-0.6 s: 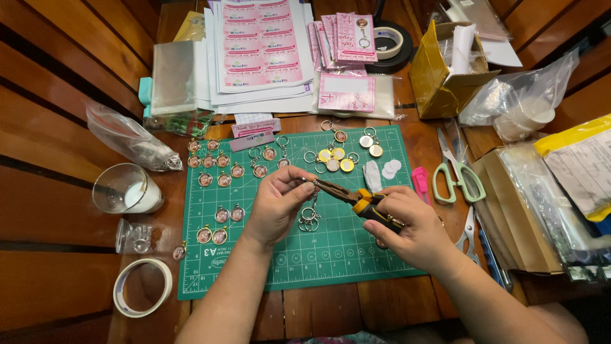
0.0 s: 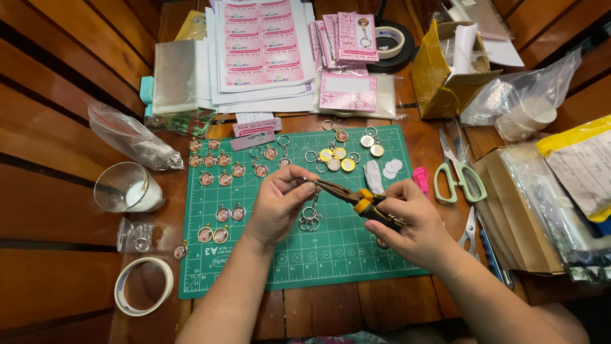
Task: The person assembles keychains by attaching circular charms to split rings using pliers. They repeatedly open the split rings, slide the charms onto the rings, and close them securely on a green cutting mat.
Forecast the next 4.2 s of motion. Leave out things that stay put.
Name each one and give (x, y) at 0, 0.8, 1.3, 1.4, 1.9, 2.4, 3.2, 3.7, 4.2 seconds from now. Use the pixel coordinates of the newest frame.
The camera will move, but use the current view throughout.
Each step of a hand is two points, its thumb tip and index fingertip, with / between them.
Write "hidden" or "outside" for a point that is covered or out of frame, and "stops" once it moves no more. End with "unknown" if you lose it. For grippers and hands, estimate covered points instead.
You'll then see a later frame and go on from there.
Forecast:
yellow and black needle-nose pliers: (362, 202) (367, 196) (368, 195) (369, 196) (369, 201) (371, 202) (373, 197) (372, 201) (375, 196)
left hand: (315, 186)/(314, 178) (313, 184)/(317, 175) (313, 184)/(319, 180) (313, 186)/(318, 180) (314, 192)/(319, 186) stops
right hand: (371, 223)/(379, 218) (368, 215)/(385, 210) (374, 212)/(386, 206) (373, 213)/(387, 206) (370, 218)/(384, 212) (371, 222)/(388, 216) (373, 219)/(391, 212) stops

